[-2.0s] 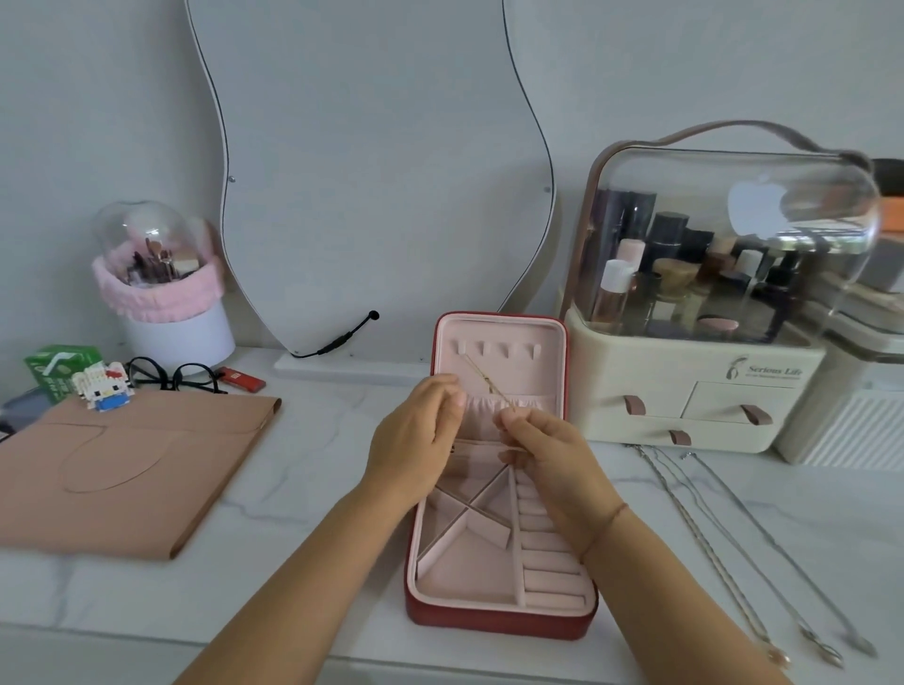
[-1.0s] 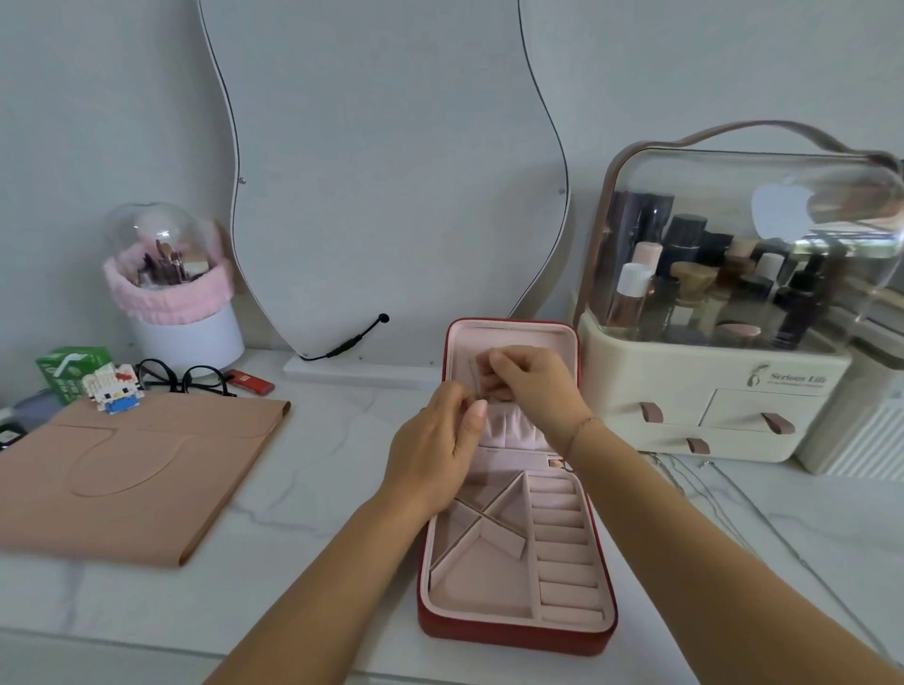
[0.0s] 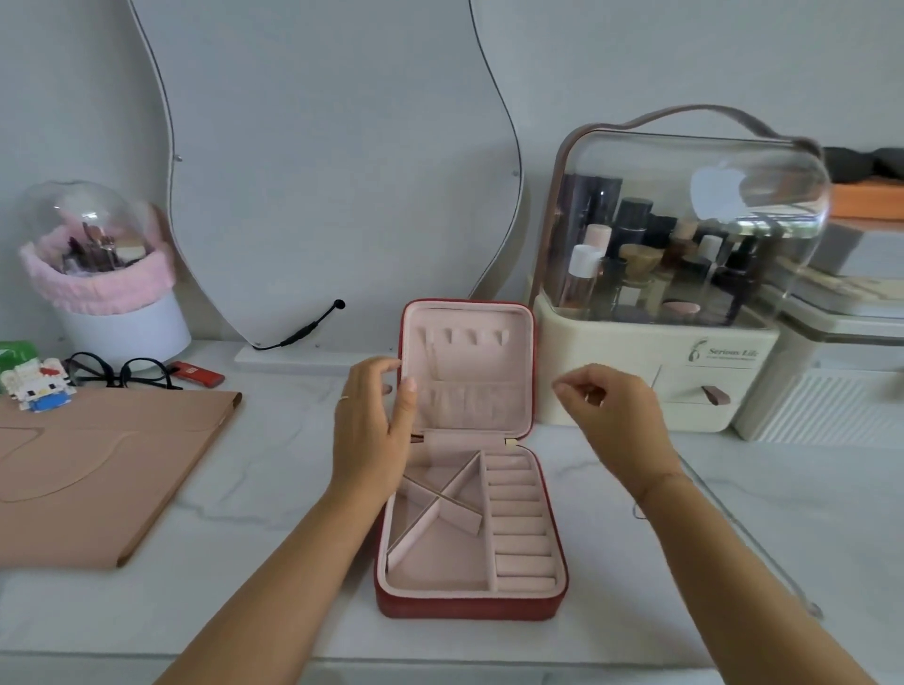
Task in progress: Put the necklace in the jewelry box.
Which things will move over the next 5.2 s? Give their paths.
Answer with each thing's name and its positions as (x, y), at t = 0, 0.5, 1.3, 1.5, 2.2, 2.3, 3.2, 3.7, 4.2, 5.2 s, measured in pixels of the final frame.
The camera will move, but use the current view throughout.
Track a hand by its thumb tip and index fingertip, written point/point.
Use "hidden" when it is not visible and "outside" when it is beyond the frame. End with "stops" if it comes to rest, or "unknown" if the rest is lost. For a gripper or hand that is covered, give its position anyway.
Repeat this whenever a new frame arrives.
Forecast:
chain necklace with pearl pendant: (676, 536) (680, 541) (568, 468) (542, 436) (460, 395) (459, 394) (458, 365) (478, 371) (497, 395) (457, 358)
left hand: (413, 375)/(402, 361) (393, 378)/(390, 363) (538, 376)/(547, 366) (540, 357)/(539, 346) (447, 333)/(445, 337) (444, 327)/(442, 331) (437, 344)/(425, 359) (441, 408)/(435, 392) (453, 369)/(443, 384) (395, 351)/(441, 371)
right hand: (561, 386)/(554, 393) (629, 447)/(635, 462) (562, 368)/(563, 388) (541, 338)/(536, 360) (461, 362)/(468, 376) (470, 342)/(475, 358) (482, 345)/(480, 353) (471, 384)/(472, 408) (539, 417)/(535, 454) (650, 438)/(659, 450)

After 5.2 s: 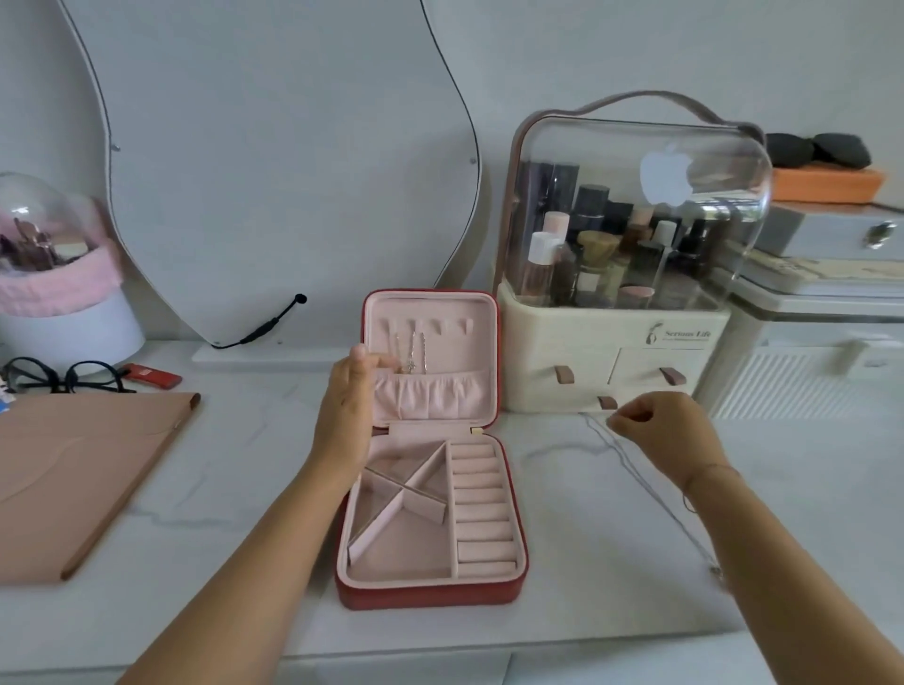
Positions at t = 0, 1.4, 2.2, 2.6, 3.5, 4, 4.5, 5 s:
silver necklace with oval pendant: (653, 491) (467, 331) (445, 333) (461, 399) (448, 332) (444, 348) stops
thin silver necklace with small pendant: (669, 460) (669, 460) (669, 460) (669, 460) (670, 461) (671, 461) (697, 491) (625, 408)
left hand: (353, 344)/(403, 362) (462, 322)/(465, 332) (414, 332)/(411, 344) (482, 427)/(481, 431) (450, 379)/(441, 395) (448, 374)/(444, 375) (449, 376)/(448, 384) (483, 360)/(499, 376)
right hand: (612, 420)/(621, 431) (472, 312)/(474, 321) (472, 318)/(476, 332) (447, 376)/(441, 400) (466, 284)/(455, 301) (618, 408)/(620, 413) (650, 442)/(667, 461) (579, 353)/(582, 374)

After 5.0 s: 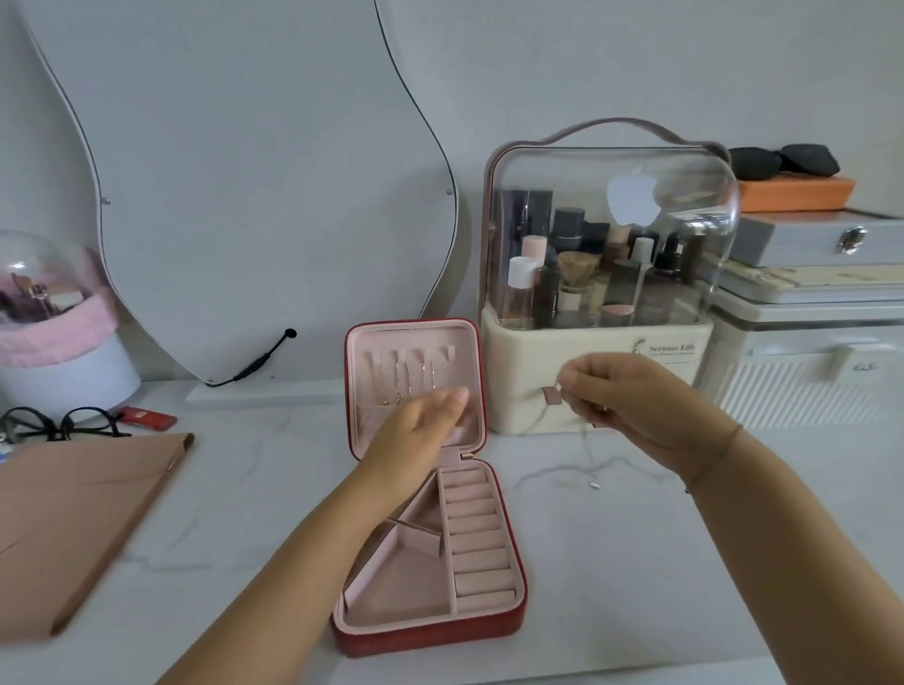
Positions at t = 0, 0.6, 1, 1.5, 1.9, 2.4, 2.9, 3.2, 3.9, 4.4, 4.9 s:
thin silver necklace with small pendant: (583, 438) (448, 352) (454, 342) (431, 333) (412, 362) (448, 353) (450, 360) (449, 389) (463, 427) (431, 346) (453, 369)
left hand: (463, 388)/(482, 401) (444, 330)/(460, 335) (455, 342)/(457, 354) (428, 289)/(435, 313) (434, 260)/(441, 273) (436, 343)/(439, 350) (437, 344)/(432, 360) (441, 389)/(441, 399) (418, 395)/(429, 406) (403, 384)/(430, 413) (399, 377)/(423, 412)
right hand: (558, 376)/(562, 396) (450, 320)/(451, 321) (444, 306)/(447, 308) (443, 302)/(442, 320) (454, 253)/(449, 270) (471, 339)/(476, 351) (476, 341)/(480, 350) (471, 376)/(470, 383) (489, 401)/(477, 424) (461, 304)/(446, 318) (464, 338)/(456, 363)

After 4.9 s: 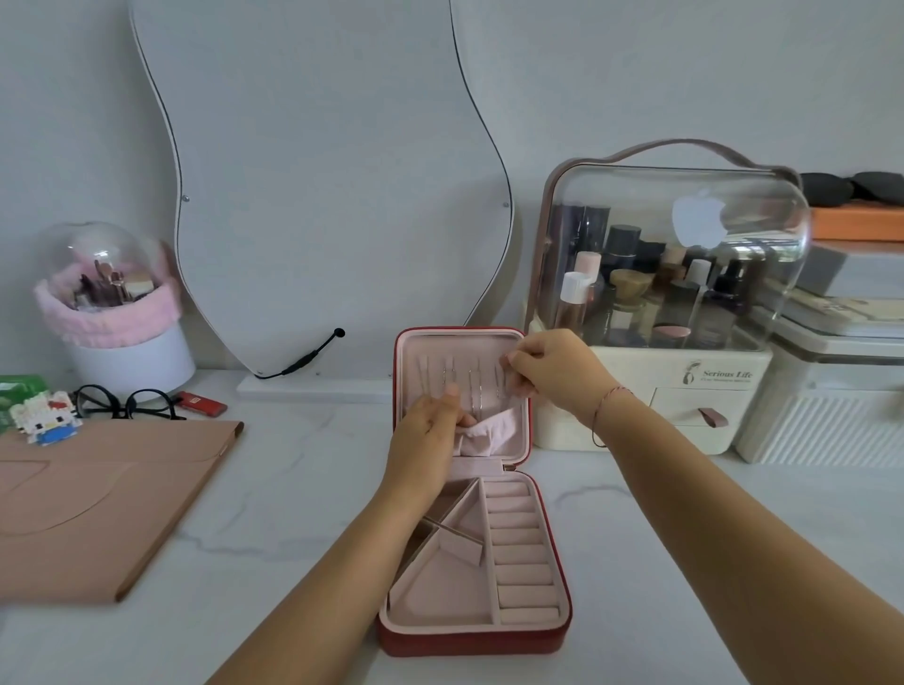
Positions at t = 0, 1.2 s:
red jewelry box with pink lining: (470, 496) (466, 460)
thin silver necklace with small pendant: (500, 379) (488, 364)
left hand: (449, 383)/(469, 420) (402, 450)/(424, 439)
right hand: (513, 349)/(504, 373) (509, 456)/(508, 429)

